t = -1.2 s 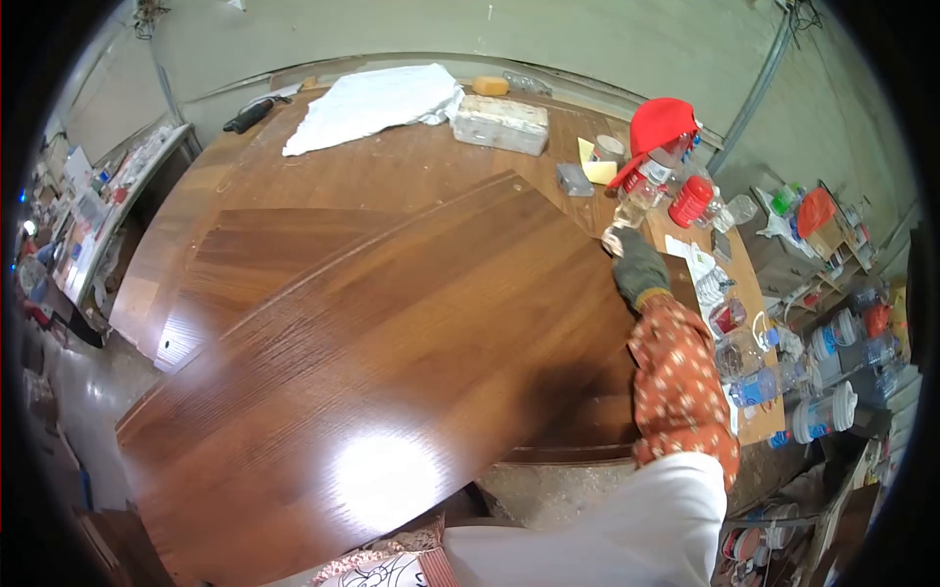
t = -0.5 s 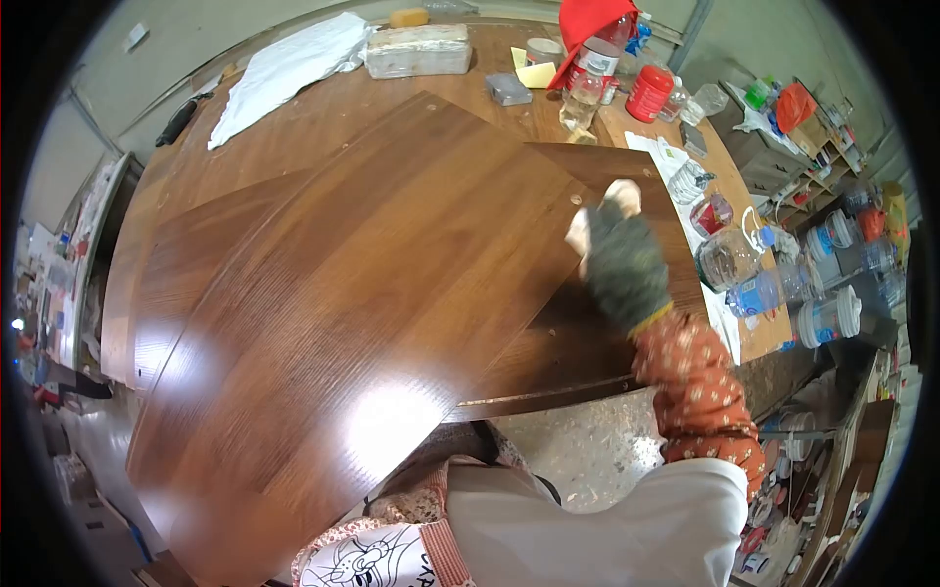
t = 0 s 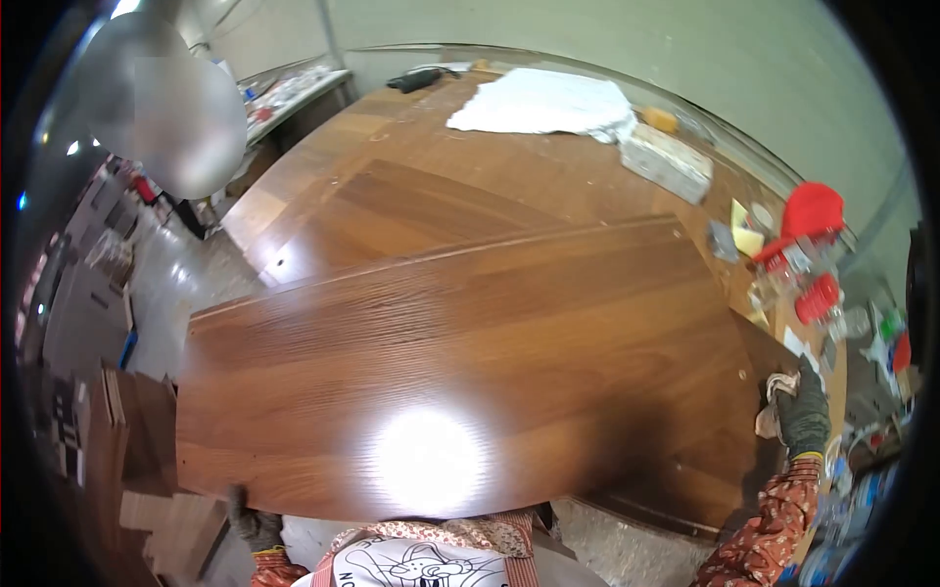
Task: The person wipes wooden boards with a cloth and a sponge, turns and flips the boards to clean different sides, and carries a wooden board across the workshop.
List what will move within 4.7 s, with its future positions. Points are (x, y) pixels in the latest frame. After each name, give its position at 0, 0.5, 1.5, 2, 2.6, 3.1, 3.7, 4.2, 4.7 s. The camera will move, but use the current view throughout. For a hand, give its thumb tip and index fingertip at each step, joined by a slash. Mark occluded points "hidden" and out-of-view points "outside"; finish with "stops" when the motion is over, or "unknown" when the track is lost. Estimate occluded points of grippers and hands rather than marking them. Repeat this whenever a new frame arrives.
brown wood-grain board: (463, 374) (427, 368) (454, 305) (437, 323) (359, 307) (344, 306) (286, 299) (273, 315) (296, 325)
crumpled beige cloth: (774, 404) (783, 414) (783, 414) (694, 292) (399, 187) (378, 190) (256, 243) (462, 134) (394, 175)
left hand: (235, 488)/(236, 464) (280, 494)/(275, 472) (245, 355)/(247, 349) (256, 406)/(246, 399) (244, 381)/(249, 374) (245, 382)/(250, 369) (239, 372)/(248, 357) (244, 387)/(250, 367) (260, 390)/(270, 377)
right hand: (786, 391)/(804, 361) (546, 205)/(552, 165) (704, 284)/(738, 267) (729, 292)/(733, 276) (459, 194)/(459, 188) (426, 196)/(435, 189) (264, 252)/(268, 246) (470, 133)/(487, 139) (379, 166)/(391, 141)

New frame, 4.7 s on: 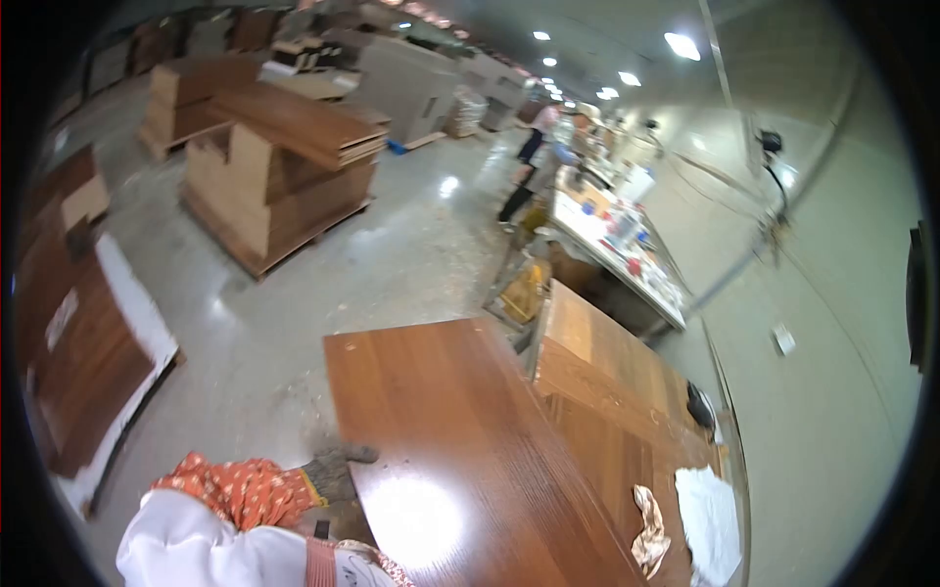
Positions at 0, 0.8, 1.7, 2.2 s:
brown wood-grain board: (470, 492) (318, 299) (282, 144) (267, 132)
left hand: (376, 466)/(392, 459) (238, 301)/(251, 307) (225, 173)/(230, 182) (224, 142)/(228, 151)
right hand: (659, 520)/(681, 512) (507, 297)/(541, 297) (400, 126)/(418, 125) (365, 110)/(379, 115)

